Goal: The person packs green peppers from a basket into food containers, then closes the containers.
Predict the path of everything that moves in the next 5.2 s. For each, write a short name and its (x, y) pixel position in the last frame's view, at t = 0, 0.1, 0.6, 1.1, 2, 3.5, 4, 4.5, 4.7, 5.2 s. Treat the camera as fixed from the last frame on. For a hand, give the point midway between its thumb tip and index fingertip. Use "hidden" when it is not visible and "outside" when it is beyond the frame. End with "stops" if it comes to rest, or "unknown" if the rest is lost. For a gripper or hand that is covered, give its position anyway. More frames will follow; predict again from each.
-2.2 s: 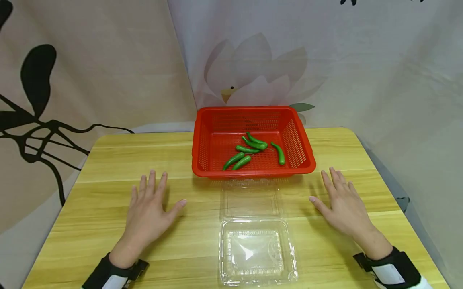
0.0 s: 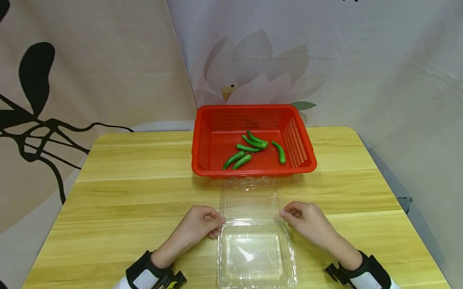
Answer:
clear plastic clamshell container: (254, 232) (254, 232) (254, 236) (253, 236) (247, 227) (232, 216) stops
left hand: (222, 222) (222, 223) (220, 230) (220, 232) (219, 223) (205, 214) stops
right hand: (278, 215) (278, 216) (278, 220) (279, 222) (272, 211) (262, 196) (276, 175) (287, 148) (287, 141) (286, 137)

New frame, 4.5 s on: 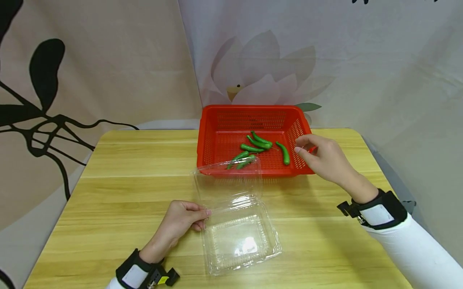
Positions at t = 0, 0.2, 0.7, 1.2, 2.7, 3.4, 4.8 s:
green pepper: (285, 153) (285, 153) (285, 153) (285, 153) hidden (287, 152) (290, 134)
right hand: (292, 148) (293, 142) (292, 138) (291, 141) (279, 156) (286, 155) (281, 139)

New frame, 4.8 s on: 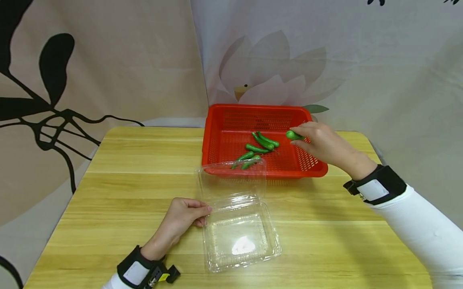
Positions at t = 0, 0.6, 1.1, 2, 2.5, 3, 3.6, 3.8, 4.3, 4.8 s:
green pepper: (297, 136) (290, 140) (279, 150) (255, 179) (242, 200) (237, 222) (235, 228) stops
right hand: (288, 140) (280, 145) (270, 154) (247, 184) (236, 204) (231, 227) (234, 235) stops

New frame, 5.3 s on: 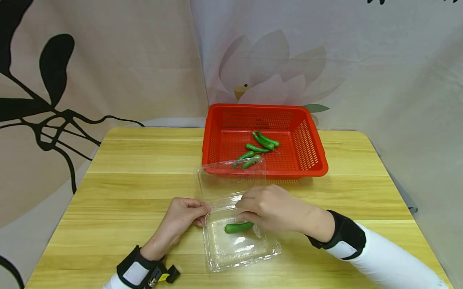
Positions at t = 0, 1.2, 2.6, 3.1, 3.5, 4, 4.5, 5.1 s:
green pepper with long stem: (263, 142) (263, 142) (259, 140) (260, 143) (262, 140) (269, 128) (272, 120) (278, 123)
right hand: (235, 215) (265, 124) (263, 146) (263, 145) (262, 140) (266, 132) (267, 126) (272, 128)

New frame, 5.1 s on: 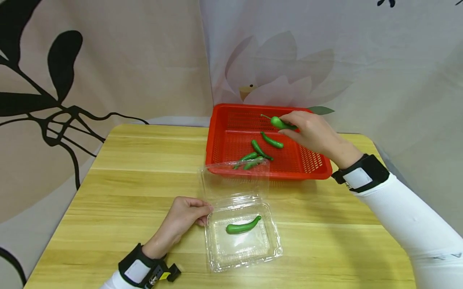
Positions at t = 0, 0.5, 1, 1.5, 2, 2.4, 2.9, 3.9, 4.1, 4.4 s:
green pepper with long stem: (284, 124) (285, 128) (282, 144) (268, 175) (248, 211) (240, 228) (239, 237) (237, 233) (237, 233) (242, 232)
right hand: (277, 129) (278, 134) (277, 150) (263, 180) (245, 214) (238, 229) (239, 239) (238, 235) (240, 235) (240, 224)

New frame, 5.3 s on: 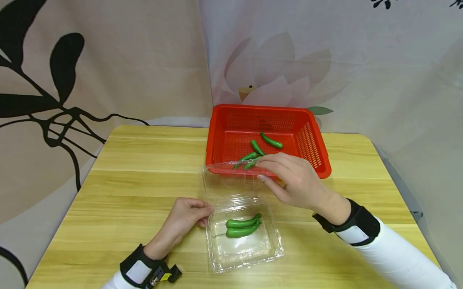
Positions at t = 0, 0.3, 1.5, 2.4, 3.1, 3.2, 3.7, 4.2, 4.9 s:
green pepper: (258, 149) (258, 149) (258, 149) (257, 150) (256, 143) (256, 140) (259, 131) (263, 127) (267, 129)
right hand: (254, 172) (260, 145) (252, 132) (257, 149) (256, 148) (256, 146) (258, 137) (259, 133) (263, 135)

